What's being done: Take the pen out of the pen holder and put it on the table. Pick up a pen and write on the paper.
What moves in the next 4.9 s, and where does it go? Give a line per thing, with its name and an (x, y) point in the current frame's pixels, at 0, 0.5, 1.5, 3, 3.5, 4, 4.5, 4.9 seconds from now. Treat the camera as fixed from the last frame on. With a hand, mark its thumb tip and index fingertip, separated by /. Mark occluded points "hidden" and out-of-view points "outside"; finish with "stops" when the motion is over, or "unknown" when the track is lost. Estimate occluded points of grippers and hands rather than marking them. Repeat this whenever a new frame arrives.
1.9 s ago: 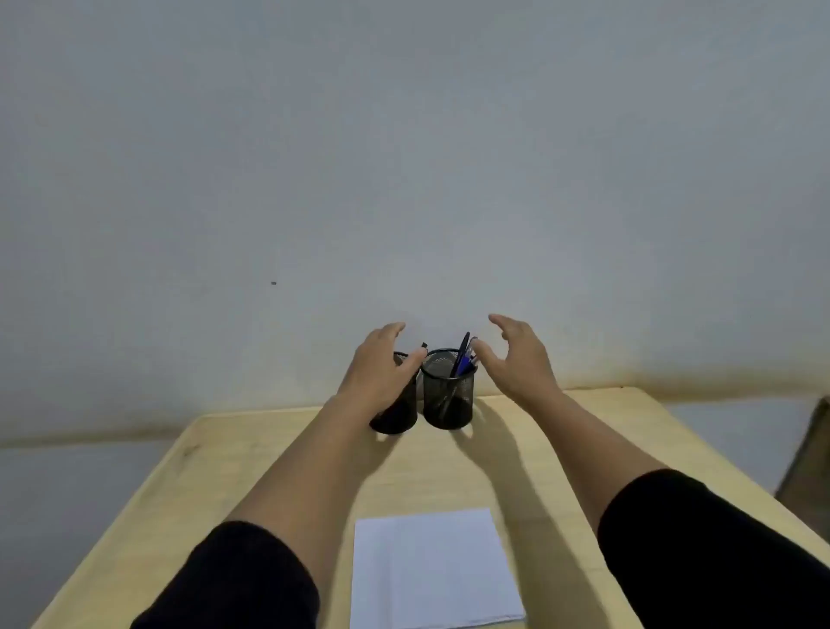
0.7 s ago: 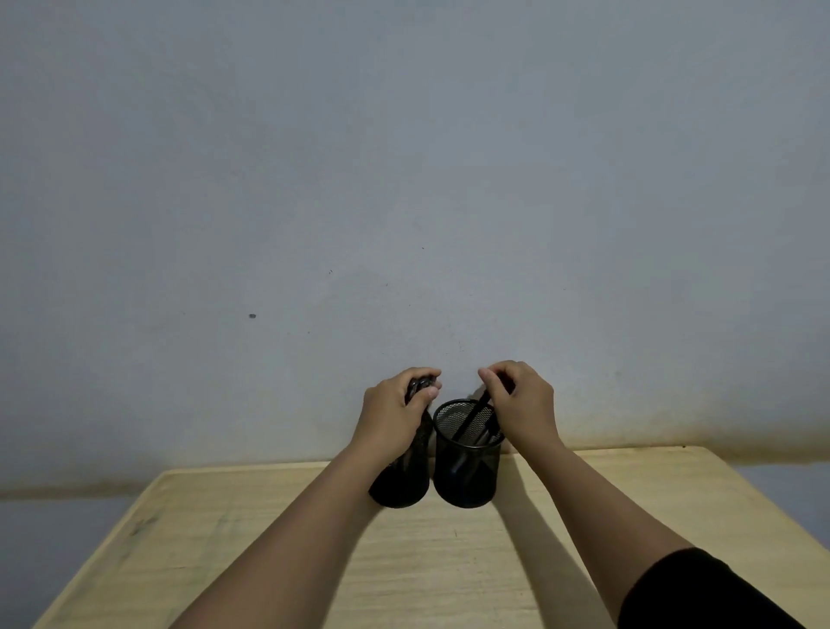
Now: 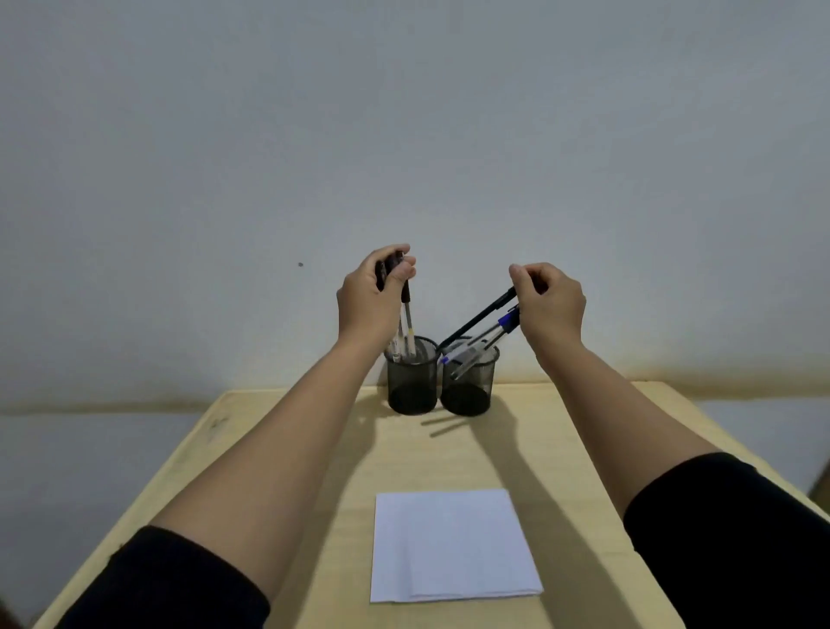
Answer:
clear gel pen with black grip: (392, 309) (388, 364) (382, 460) (426, 419) (436, 446) (455, 445) (473, 462) (454, 476)
clear gel pen with black grip: (399, 306) (396, 371) (390, 459) (357, 496) stops
clear gel pen with black grip: (407, 303) (403, 364) (397, 449) (371, 482) stops
solid black ballpoint pen: (481, 315) (470, 427) (454, 437) (456, 458) stops
clear pen with blue cap: (485, 335) (473, 441) (471, 460) (477, 476) stops
black gel pen with white label: (488, 346) (475, 452) (473, 469) (479, 489) stops
clear pen cap with black clip: hidden hidden hidden (405, 371) (375, 422) (382, 443) (329, 496) (333, 496)
left hand: (407, 262)/(410, 250) (428, 394)/(443, 378) (385, 429)/(391, 417) (376, 364)/(380, 352) (378, 399)/(376, 405) (390, 437)/(392, 432) (332, 486)/(336, 486) (379, 525)/(376, 500)
right hand: (516, 264)/(511, 277) (509, 381)/(504, 392) (470, 417)/(468, 408) (411, 379)/(396, 379) (440, 447)/(395, 425) (411, 434)/(395, 439) (430, 451)/(409, 450) (415, 485)/(399, 489)

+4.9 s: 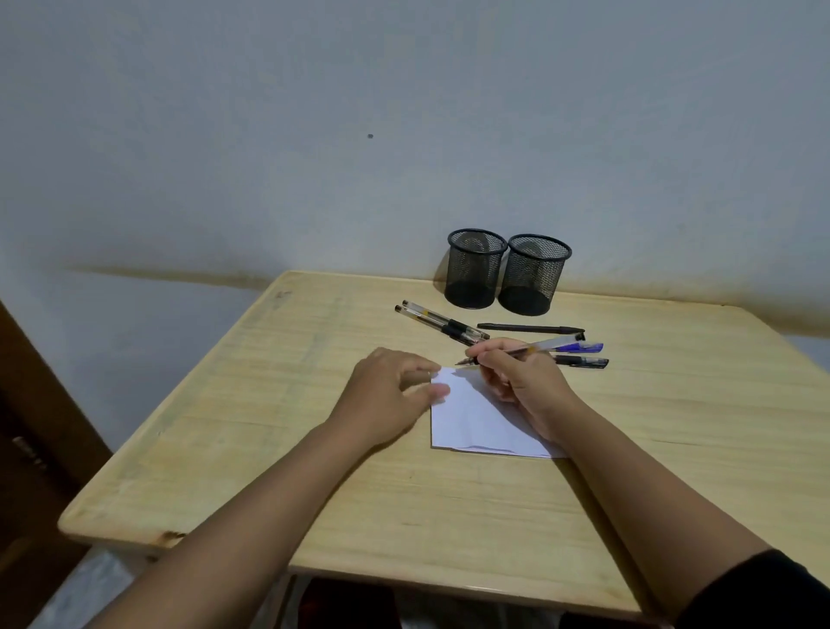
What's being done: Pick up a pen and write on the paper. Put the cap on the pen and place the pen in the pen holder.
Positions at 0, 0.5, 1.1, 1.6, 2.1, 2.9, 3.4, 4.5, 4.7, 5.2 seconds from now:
clear gel pen with black grip: (521, 350) (495, 345) (492, 346) (493, 346) (516, 339) (529, 294) (526, 315) (515, 189) (489, 217) (476, 250)
clear pen cap with black clip: (399, 357) (404, 358) (404, 358) (404, 358) (399, 358) (454, 304) (453, 316) (547, 156) (503, 186) (474, 218)
left hand: (442, 385)/(438, 366) (449, 403)/(436, 376) (449, 403)/(435, 378) (448, 403)/(434, 377) (416, 359)/(411, 335) (463, 306)/(470, 300) (464, 318)/(476, 312) (481, 230)/(456, 210) (479, 242)/(452, 222) (475, 249)/(448, 230)
right hand: (480, 355)/(464, 356) (460, 355)/(450, 363) (461, 357)/(450, 368) (460, 353)/(449, 361) (478, 339)/(464, 344) (495, 294)/(494, 296) (493, 318)/(487, 311) (522, 182)/(532, 167) (489, 207)/(494, 204) (464, 236)/(475, 236)

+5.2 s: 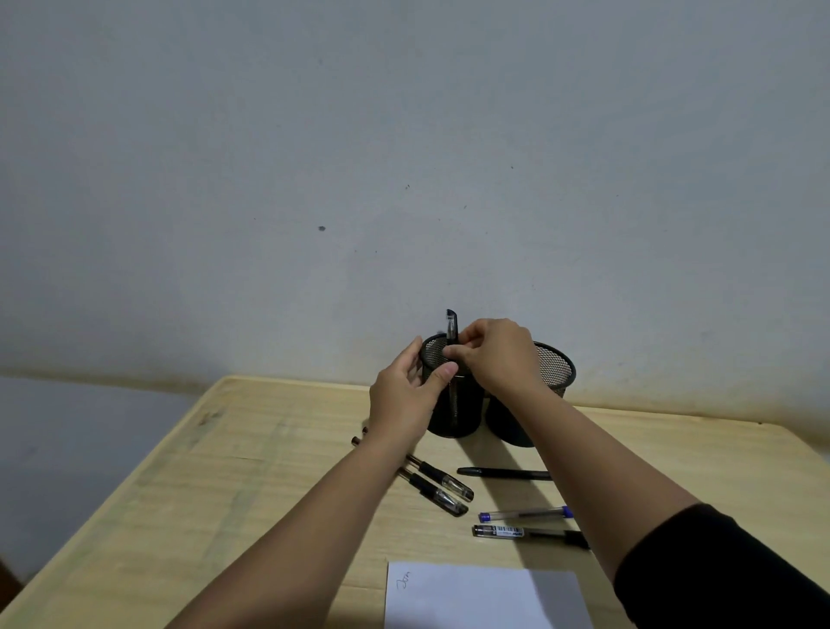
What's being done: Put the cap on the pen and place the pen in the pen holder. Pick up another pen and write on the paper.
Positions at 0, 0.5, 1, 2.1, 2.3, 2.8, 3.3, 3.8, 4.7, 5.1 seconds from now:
clear gel pen with black grip: (420, 484) (420, 484) (419, 482) (431, 478) (430, 477) (485, 507) (490, 512) (551, 541) (489, 527) (491, 526)
clear pen cap with black clip: (451, 324) (435, 328) stops
clear pen cap with black clip: (454, 507) (454, 507) hidden (393, 476) (354, 469) (389, 507) (389, 487) (373, 518) (348, 567) (348, 567)
left hand: (453, 368)/(420, 337) (427, 371)/(415, 351) (406, 481)/(416, 469) (395, 442)/(400, 441) (352, 439)/(356, 433) (381, 473)/(384, 470) (390, 458)/(397, 461) (333, 519)/(350, 514) outside/(403, 580) outside/(403, 577)
right hand: (440, 347)/(454, 344) (462, 344)/(461, 339) (434, 492)/(441, 483) (408, 521)/(412, 452) (426, 577)/(415, 491) (430, 522)/(414, 498) (444, 527)/(417, 526) (497, 538)/(468, 518) (444, 560)/(433, 601) (446, 557)/(433, 598)

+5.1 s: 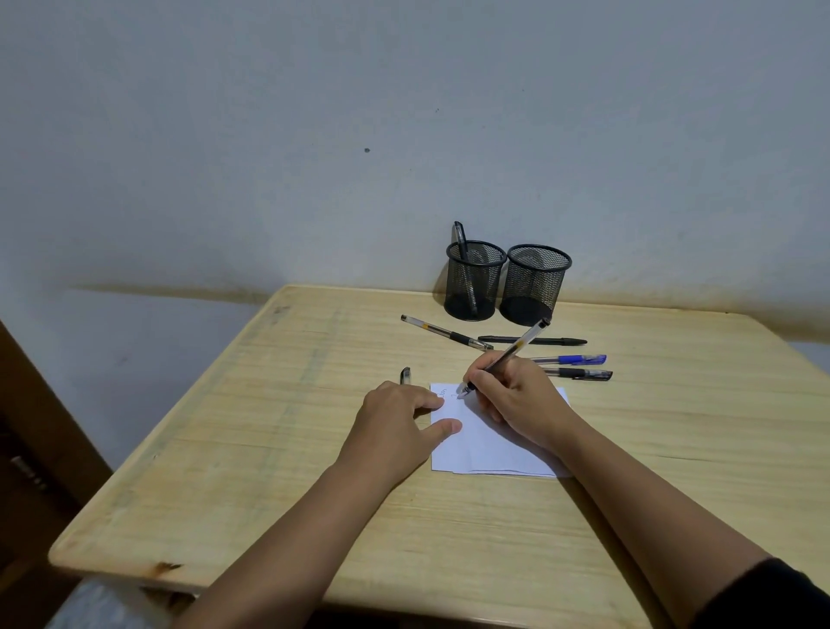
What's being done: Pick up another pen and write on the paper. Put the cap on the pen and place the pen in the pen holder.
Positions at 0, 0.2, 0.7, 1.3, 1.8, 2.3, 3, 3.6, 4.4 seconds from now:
clear gel pen with black grip: (504, 357) (505, 356) (509, 354) (537, 337) (514, 321) (524, 322) (498, 305) (512, 187) (482, 260)
clear pen cap with black clip: (405, 376) (405, 376) (405, 376) (405, 334) (432, 308) (456, 299) (475, 230) (530, 139) (477, 229)
left hand: (459, 416)/(443, 387) (459, 415)/(443, 386) (457, 416)/(441, 388) (408, 332)/(414, 317) (426, 292)/(426, 288) (464, 291)/(460, 289) (485, 242)/(479, 220) (474, 231)/(454, 219) (475, 257)/(461, 241)
right hand: (473, 369)/(465, 389) (473, 366)/(468, 391) (477, 362)/(468, 383) (504, 329)/(492, 328) (483, 316)/(488, 318) (487, 309)/(495, 315) (485, 284)/(490, 257) (519, 173)/(520, 164) (477, 244)/(481, 244)

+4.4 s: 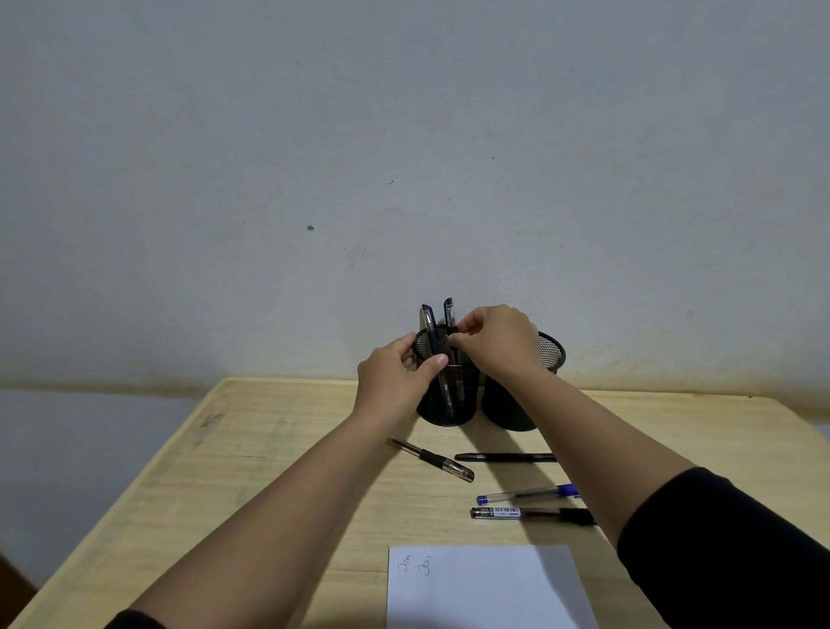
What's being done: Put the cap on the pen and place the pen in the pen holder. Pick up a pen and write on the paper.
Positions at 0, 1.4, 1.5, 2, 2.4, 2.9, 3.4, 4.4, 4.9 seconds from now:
clear gel pen with black grip: (432, 459) (437, 426) (438, 445) (406, 485) (449, 507) (515, 538) (512, 542) (508, 533) (506, 532)
clear pen cap with black clip: (449, 313) (433, 318) stops
clear pen cap with black clip: (460, 472) (447, 393) (455, 387) (357, 434) (351, 472) (297, 490) (311, 507) (336, 538) (336, 538)
left hand: (445, 356)/(428, 330) (431, 446)/(438, 444) (433, 444)/(442, 432) (365, 418)/(360, 392) (362, 445)/(360, 437) (306, 465)/(316, 444) (385, 533)/(384, 493) (440, 609)/(412, 529) (438, 606)/(413, 529)
right hand: (449, 332)/(454, 331) (436, 422)/(439, 414) (442, 417)/(446, 413) (402, 502)/(411, 436) (402, 501)/(387, 481) (484, 495)/(454, 481) (454, 525)/(441, 511) (470, 538)/(458, 557) (467, 533)/(457, 552)

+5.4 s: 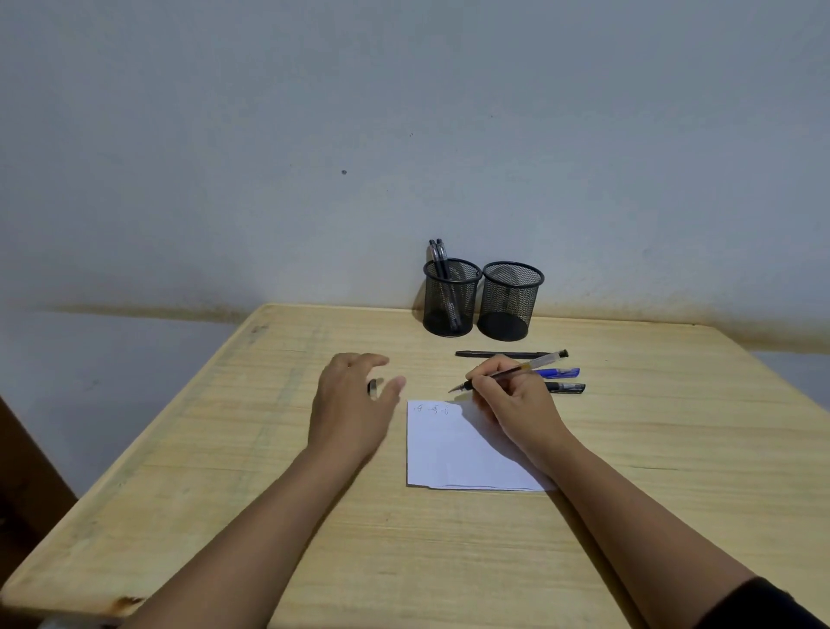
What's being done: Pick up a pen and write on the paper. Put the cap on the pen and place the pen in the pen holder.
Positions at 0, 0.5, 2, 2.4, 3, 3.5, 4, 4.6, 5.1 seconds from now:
clear gel pen with black grip: (510, 372) (510, 349) (452, 346) (485, 252) (466, 239) (455, 276) stops
black gel pen with white label: (534, 386) (534, 386) (534, 386) (534, 386) (534, 386) (534, 386) (534, 386) (527, 382) (527, 325)
clear pen cap with black clip: (372, 386) (403, 337) (432, 287) (477, 199) (467, 201) (451, 241) (447, 248) stops
left hand: (402, 373)/(388, 352) (393, 326)/(398, 323) (436, 284)/(437, 264) (468, 198)/(464, 184) (445, 266)/(433, 256) (445, 267)/(437, 258) (470, 299)/(465, 287) (494, 374)/(494, 376) (501, 318)/(504, 315)
right hand: (476, 377)/(467, 386) (469, 345)/(463, 340) (446, 330)/(448, 315) (472, 242)/(477, 227) (456, 232)/(466, 231) (460, 257)/(467, 250) (511, 293)/(510, 288) (534, 377)/(531, 374) (530, 321)/(559, 288)

